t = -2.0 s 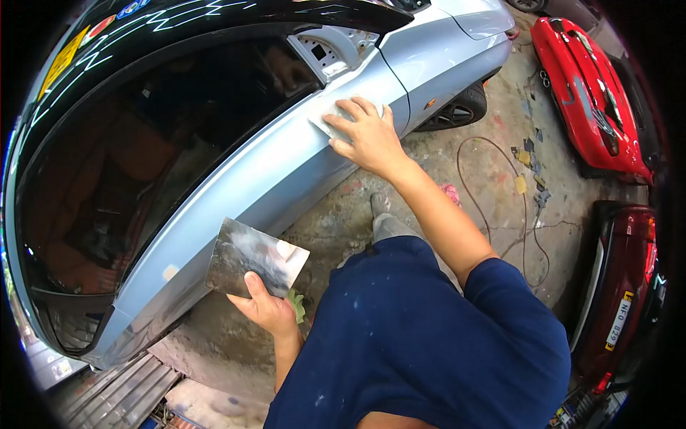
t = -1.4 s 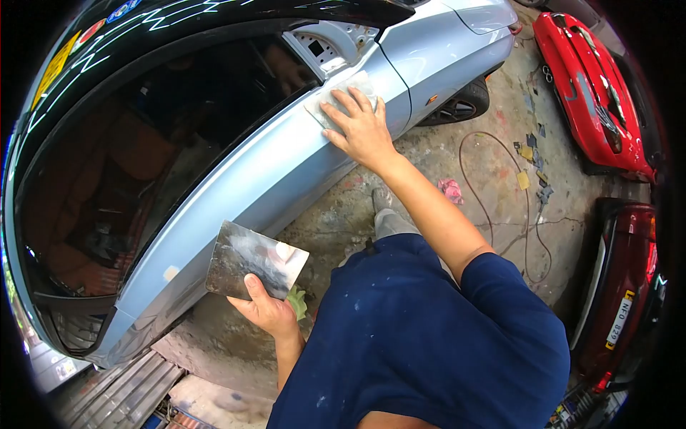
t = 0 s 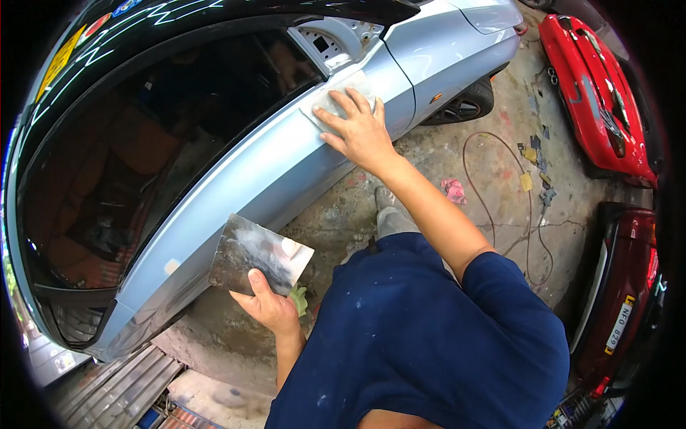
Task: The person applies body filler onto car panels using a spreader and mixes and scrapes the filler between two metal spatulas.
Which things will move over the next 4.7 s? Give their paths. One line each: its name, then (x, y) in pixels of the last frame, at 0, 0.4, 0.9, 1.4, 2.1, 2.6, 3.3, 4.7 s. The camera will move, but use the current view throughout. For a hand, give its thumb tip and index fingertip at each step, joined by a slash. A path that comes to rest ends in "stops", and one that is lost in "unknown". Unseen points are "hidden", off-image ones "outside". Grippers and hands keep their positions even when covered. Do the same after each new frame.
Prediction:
dark stained metal spatula with pink filler: (259, 256) (265, 253) (294, 213) (248, 227) (236, 216) (237, 214) (243, 213) (250, 221)
light grey metal spreader: (338, 102) (349, 119) (350, 240) (346, 206) (337, 106) (331, 102) (339, 102) (331, 103)
left hand: (251, 271)/(232, 255) (256, 268)/(238, 250) (284, 216)/(277, 195) (256, 245)/(232, 221) (232, 231)/(203, 220) (229, 230)/(211, 216) (236, 228)/(217, 215) (244, 237)/(225, 221)
right hand: (325, 137)/(317, 113) (339, 144)/(328, 122) (365, 283)/(332, 244) (354, 260)/(329, 229) (329, 144)/(319, 119) (321, 139)/(310, 117) (329, 139)/(320, 114) (321, 139)/(311, 116)

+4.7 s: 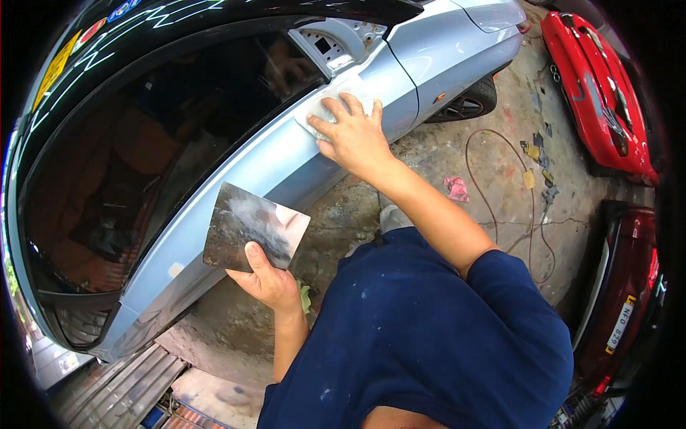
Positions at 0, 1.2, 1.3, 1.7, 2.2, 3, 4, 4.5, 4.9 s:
dark stained metal spatula with pink filler: (253, 228) (292, 268) (307, 274) (330, 297) (340, 366) (221, 367) (195, 351) stops
light grey metal spreader: (333, 106) (415, 220) (423, 223) (387, 282) (398, 345) (239, 356) (189, 277) (189, 278) (183, 276)
left hand: (248, 244)/(228, 228) (286, 275)/(279, 258) (295, 280)/(292, 263) (322, 302)/(317, 284) (338, 374)/(320, 360) (218, 376)/(212, 364) (192, 357)/(185, 346) stops
right hand: (324, 142)/(313, 120) (456, 220)/(416, 193) (435, 234)/(423, 202) (410, 292)/(376, 294) (412, 353)/(386, 360) (246, 370)/(235, 344) (193, 295)/(181, 281) (190, 293)/(180, 279) (187, 293)/(176, 279)

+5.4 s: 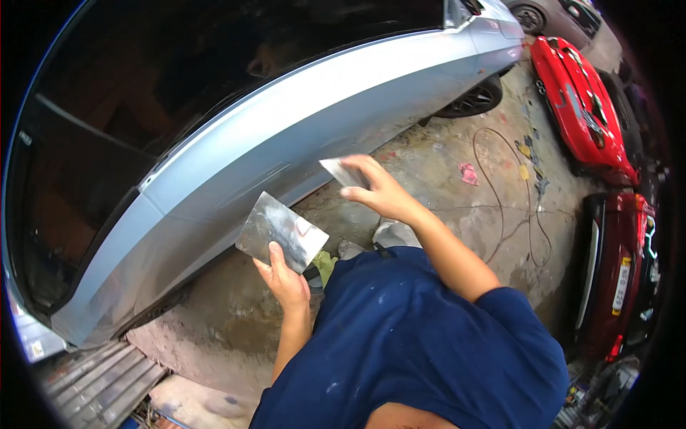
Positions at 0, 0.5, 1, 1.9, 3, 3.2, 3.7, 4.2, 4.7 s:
dark stained metal spatula with pink filler: (280, 235) (404, 200) (515, 229) (552, 222) (541, 118) (517, 136) hidden hidden hidden
light grey metal spreader: (345, 175) (464, 199) (541, 221) (560, 252) (560, 132) (548, 101) (463, 107) (452, 104) (450, 103)
left hand: (271, 243)/(258, 230) (395, 197)/(389, 182) (518, 227)/(513, 214) (553, 217)/(545, 204) (543, 121)/(534, 112) (517, 138)/(511, 136) (470, 162)/(470, 160) (459, 161)/(461, 158) (460, 160)/(461, 158)
right hand: (347, 191)/(341, 162) (465, 229)/(469, 195) (542, 238)/(538, 221) (555, 261)/(558, 248) (579, 135)/(561, 123) (561, 106)/(548, 93) (463, 117)/(458, 114) (452, 110)/(444, 110) (450, 108)/(443, 108)

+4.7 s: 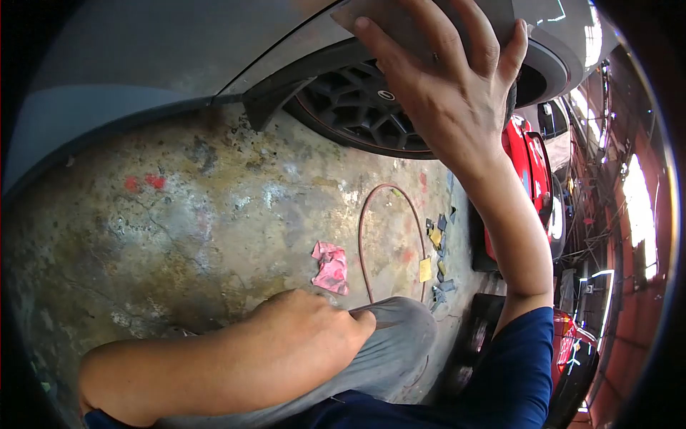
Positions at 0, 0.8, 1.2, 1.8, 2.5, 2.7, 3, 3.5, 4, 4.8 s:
light grey metal spreader: (427, 24) (434, 23) (433, 32) (445, 11) (425, 31) (416, 27) (414, 24) (414, 36) (410, 35) (421, 22)
left hand: (339, 344)/(346, 328) (344, 339)/(355, 319) (343, 337)/(355, 318) (346, 342)/(356, 324) (352, 346)/(358, 328) (351, 344)/(358, 327) (348, 342)/(356, 325) (351, 347)/(359, 329) stops
right hand: (406, 57)/(371, 28) (410, 61)/(384, 28) (403, 66)/(381, 34) (428, 44)/(401, 9) (398, 69)/(365, 36) (385, 62)/(357, 34) (389, 56)/(360, 30) (395, 73)/(356, 41) (389, 63)/(356, 35) (398, 57)/(363, 20)

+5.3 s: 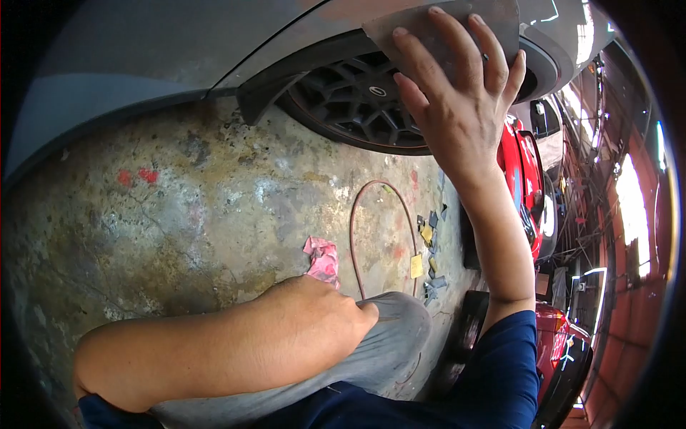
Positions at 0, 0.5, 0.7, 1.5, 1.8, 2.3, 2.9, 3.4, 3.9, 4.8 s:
dark stained metal spatula with pink filler: hidden hidden hidden (301, 254) (306, 248) (313, 239) (386, 156) (420, 131) (422, 120) hidden
light grey metal spreader: (445, 43) (451, 16) (449, 37) (416, 185) (459, 238) (448, 181) (428, 203) (438, 178) (381, 195) (527, 160)
left hand: (340, 332)/(350, 315) (342, 335)/(353, 317) (343, 335)/(354, 314) (291, 267)/(289, 250) (289, 271)/(281, 261) (310, 248)/(301, 234) (396, 151)/(376, 131) (418, 158)/(415, 105) (419, 144)/(424, 106) (341, 285)/(338, 272)
right hand: (406, 79)/(391, 39) (418, 55)/outside (419, 77)/(404, 34) (395, 233)/(403, 194) (450, 295)/(463, 279) (481, 195)/(452, 164) (414, 220)/(432, 198) (425, 203)/(438, 181) (383, 207)/(383, 182) (494, 195)/(538, 162)

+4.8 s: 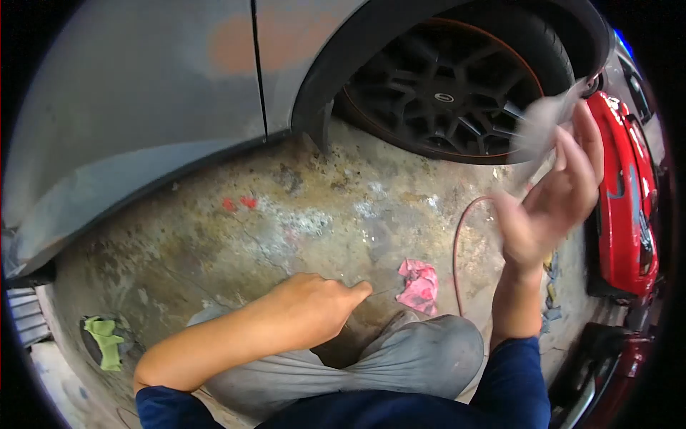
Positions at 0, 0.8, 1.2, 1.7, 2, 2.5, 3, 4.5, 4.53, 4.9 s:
dark stained metal spatula with pink filler: hidden (345, 316) (348, 311) (352, 304) stops
light grey metal spreader: (544, 131) (347, 54) (354, 55) (367, 49) (374, 43) (375, 41) (366, 46) (355, 57) (356, 56) (355, 47)
left hand: (351, 307)/(354, 294) (311, 335)/(321, 320) (314, 331)/(324, 315) (320, 323)/(329, 308) stops
right hand: (502, 204)/(566, 127) (352, 95)/(312, 69) (358, 93)/(315, 70) (370, 78)/(329, 55) (369, 70)/(325, 42) (366, 63)/(328, 39) (369, 76)/(335, 56) (354, 87)/(322, 72) (358, 87)/(324, 70) (352, 73)/(314, 55)

